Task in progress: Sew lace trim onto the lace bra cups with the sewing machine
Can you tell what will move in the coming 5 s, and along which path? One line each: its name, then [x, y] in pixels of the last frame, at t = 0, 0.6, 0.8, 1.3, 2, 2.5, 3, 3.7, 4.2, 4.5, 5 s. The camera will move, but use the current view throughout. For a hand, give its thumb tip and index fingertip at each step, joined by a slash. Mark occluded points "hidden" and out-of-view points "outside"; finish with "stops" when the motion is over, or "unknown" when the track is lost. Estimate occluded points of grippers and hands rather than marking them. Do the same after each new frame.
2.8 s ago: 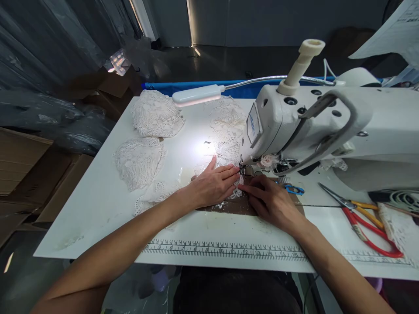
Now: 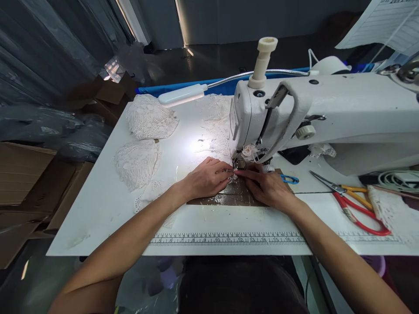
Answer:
white lace bra cup: [223, 162] [220, 162] [221, 162] [223, 161] [220, 163] [220, 165] [216, 173] [219, 172] stops
blue thread snips: [287, 179] [275, 177] [277, 176] [256, 185] [236, 165] [235, 167] hidden hidden [286, 169] stops
left hand: [230, 180]/[234, 177] [224, 182]/[226, 187] [224, 180]/[232, 187] [236, 173]/[232, 164] [230, 171]/[228, 155] [232, 171]/[232, 154] [226, 161]/[223, 162] [221, 160]/[221, 162] [226, 161]/[230, 163] [223, 155]/[224, 158] [229, 160]/[230, 162]
right hand: [247, 180]/[236, 171] [278, 177]/[270, 168] [283, 183]/[278, 179] [250, 187]/[250, 184] [237, 169]/[240, 169] [236, 170]/[242, 168] [265, 178]/[266, 181] [266, 179]/[261, 175] [258, 178]/[253, 176] stops

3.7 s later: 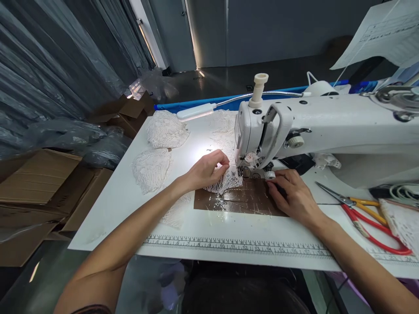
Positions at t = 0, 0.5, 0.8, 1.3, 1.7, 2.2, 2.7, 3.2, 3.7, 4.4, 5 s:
white lace bra cup: [225, 178] [225, 180] [225, 178] [225, 181] [226, 180] [226, 182] [227, 168] stops
left hand: [227, 167]/[227, 169] [232, 169]/[236, 171] [229, 163]/[231, 166] [235, 168]/[236, 170] [229, 163]/[232, 164] [233, 166]/[232, 169] [238, 200]/[241, 200] [237, 183]/[240, 181] [237, 179]/[233, 183] [239, 182]/[238, 182] [238, 182]/[237, 184]
right hand: [271, 186]/[266, 183] [262, 185]/[258, 184] [262, 187]/[257, 185] [261, 188]/[257, 186] [262, 188]/[257, 186] [261, 188]/[257, 187] [262, 188]/[257, 187] [262, 188]/[256, 185] [252, 186]/[242, 178] [253, 184]/[245, 179] [251, 186]/[240, 180]

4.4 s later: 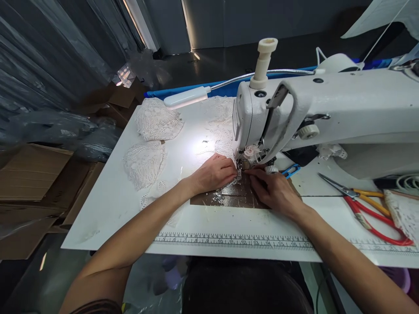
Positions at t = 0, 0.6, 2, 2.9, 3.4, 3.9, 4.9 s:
white lace bra cup: [225, 162] [225, 164] [223, 168] [223, 163] [221, 156] stops
white lace piece with eyelet trim: [158, 198] [158, 198] [158, 198] [158, 198] [158, 198] [158, 198] [168, 199]
left hand: [237, 176]/[236, 176] [236, 176]/[235, 178] [233, 182]/[235, 183] [231, 181]/[236, 174] [233, 181]/[236, 170] [232, 180]/[234, 171] [180, 182]/[183, 175]
right hand: [252, 178]/[244, 172] [250, 180]/[238, 174] [249, 185]/[238, 178] [247, 182]/[237, 173] [256, 175]/[248, 171] [258, 177]/[255, 172] unknown

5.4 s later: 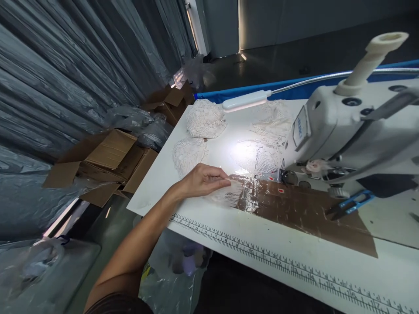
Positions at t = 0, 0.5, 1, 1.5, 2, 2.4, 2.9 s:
white lace piece with eyelet trim: [223, 192] [274, 204] [274, 200] [275, 215] [283, 229] [258, 244] [263, 233]
left hand: [229, 186]/[232, 187] [288, 193]/[293, 187] [253, 216]/[266, 206] [266, 202]/[262, 201] [280, 216]/[288, 216] [271, 215]/[283, 198] [253, 229]/[264, 214]

